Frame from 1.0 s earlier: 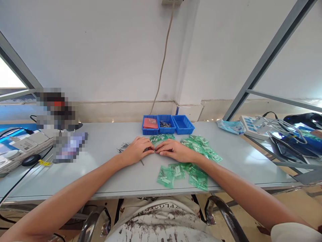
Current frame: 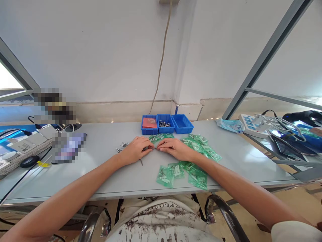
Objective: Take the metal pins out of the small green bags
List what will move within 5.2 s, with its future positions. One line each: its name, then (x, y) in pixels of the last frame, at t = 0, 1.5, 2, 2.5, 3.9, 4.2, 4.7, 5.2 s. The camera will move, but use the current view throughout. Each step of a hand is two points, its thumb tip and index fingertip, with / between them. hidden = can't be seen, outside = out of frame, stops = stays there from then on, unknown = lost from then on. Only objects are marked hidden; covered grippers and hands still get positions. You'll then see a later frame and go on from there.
single metal pin: hidden (156, 148) (160, 147) (164, 141) (165, 135) (167, 133) (169, 132) (166, 134)
right hand: (161, 149)/(156, 152) (160, 147)/(157, 151) (162, 147)/(165, 146) (165, 142)/(168, 141) (167, 136)/(169, 137) (167, 133)/(167, 137) (169, 131)/(168, 134) (167, 135)/(169, 134)

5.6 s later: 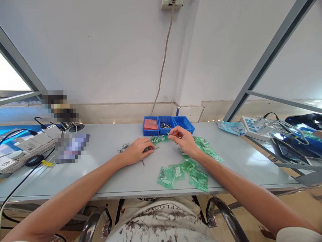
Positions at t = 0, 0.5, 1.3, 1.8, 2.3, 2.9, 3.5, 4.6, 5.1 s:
single metal pin: (168, 134) (168, 135) (168, 133) (167, 137) (169, 134) (169, 133) (168, 134) (157, 151) (161, 142)
right hand: (168, 135)/(171, 135) (170, 134)/(168, 137) (169, 134)/(169, 135) (168, 137)/(170, 137) (170, 134)/(168, 137) (170, 135)/(169, 137) (169, 135)/(171, 136) (160, 151)/(159, 151) (165, 144)/(164, 145)

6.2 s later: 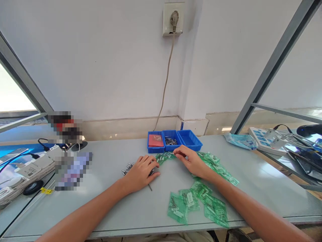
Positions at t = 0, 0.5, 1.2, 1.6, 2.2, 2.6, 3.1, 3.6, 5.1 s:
single metal pin: (173, 154) (174, 152) (174, 149) (173, 153) (175, 149) (178, 146) (177, 148) (177, 147) (175, 146)
pile of metal pins: (137, 169) (137, 169) (135, 170) (136, 170) (144, 169) (145, 167) (146, 167) (146, 165) (142, 166)
single metal pin: (150, 188) (150, 188) hidden hidden (151, 183) (149, 179) (149, 178) (149, 176) (149, 176)
left hand: (160, 173)/(159, 169) (159, 172)/(156, 168) (165, 194)/(162, 173) (163, 189)/(160, 169) (159, 177)/(157, 166) (154, 167)/(154, 162) (156, 170)/(155, 161) (153, 164)/(153, 161) (155, 167)/(154, 166)
right hand: (177, 154)/(174, 155) (177, 154)/(175, 154) (177, 151)/(176, 153) (174, 155)/(175, 155) (177, 150)/(175, 154) (181, 146)/(177, 149) (180, 148)/(178, 150) (180, 148)/(178, 150) (177, 147)/(175, 149)

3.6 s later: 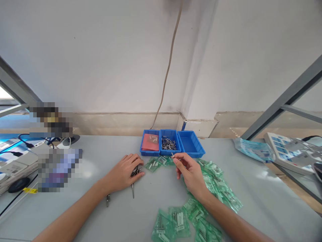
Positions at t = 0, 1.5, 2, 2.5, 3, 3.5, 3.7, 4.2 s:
single metal pin: (173, 155) (170, 153) (167, 159) (169, 154) (170, 153) (173, 150) (173, 150) (169, 148)
pile of metal pins: (135, 171) (129, 174) (130, 173) (132, 172) (133, 172) (133, 171) (133, 172) (129, 175)
left hand: (143, 172)/(143, 167) (144, 177)/(144, 173) (143, 175)/(144, 172) (143, 174)/(144, 171) (145, 173)/(145, 171) (145, 171)/(144, 169) (143, 175)/(143, 170) (130, 193)/(132, 166)
right hand: (175, 158)/(173, 158) (172, 156)/(170, 157) (170, 159)/(169, 161) (173, 157)/(170, 160) (173, 156)/(169, 159) (176, 151)/(172, 152) (175, 153)/(171, 154) (171, 149)/(169, 152)

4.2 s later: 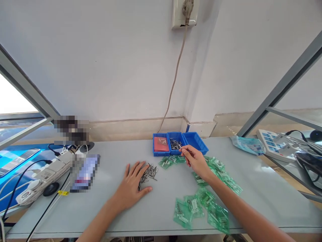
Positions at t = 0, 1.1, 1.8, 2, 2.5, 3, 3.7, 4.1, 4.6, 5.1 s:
pile of metal pins: (148, 173) (155, 168) stops
left hand: (151, 188)/(150, 166) (162, 169)/(160, 166) (161, 170)/(160, 167) (160, 169)/(160, 167) stops

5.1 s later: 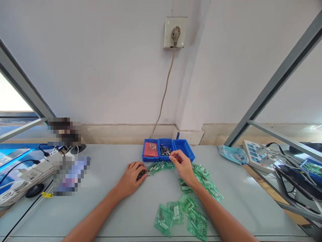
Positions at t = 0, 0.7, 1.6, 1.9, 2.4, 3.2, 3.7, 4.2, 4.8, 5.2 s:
single metal pin: (169, 155) (167, 158) (167, 158) (167, 158) (167, 159) (167, 159) (168, 157) (166, 158) (165, 160) (165, 161)
right hand: (170, 156)/(171, 157) (169, 159)/(169, 159) (169, 159)/(167, 160) (168, 159)/(167, 161) (168, 160)/(166, 161) (168, 159)/(166, 161) (169, 159)/(168, 160) (168, 160)/(168, 162) (167, 162)/(168, 163) (167, 162)/(168, 164)

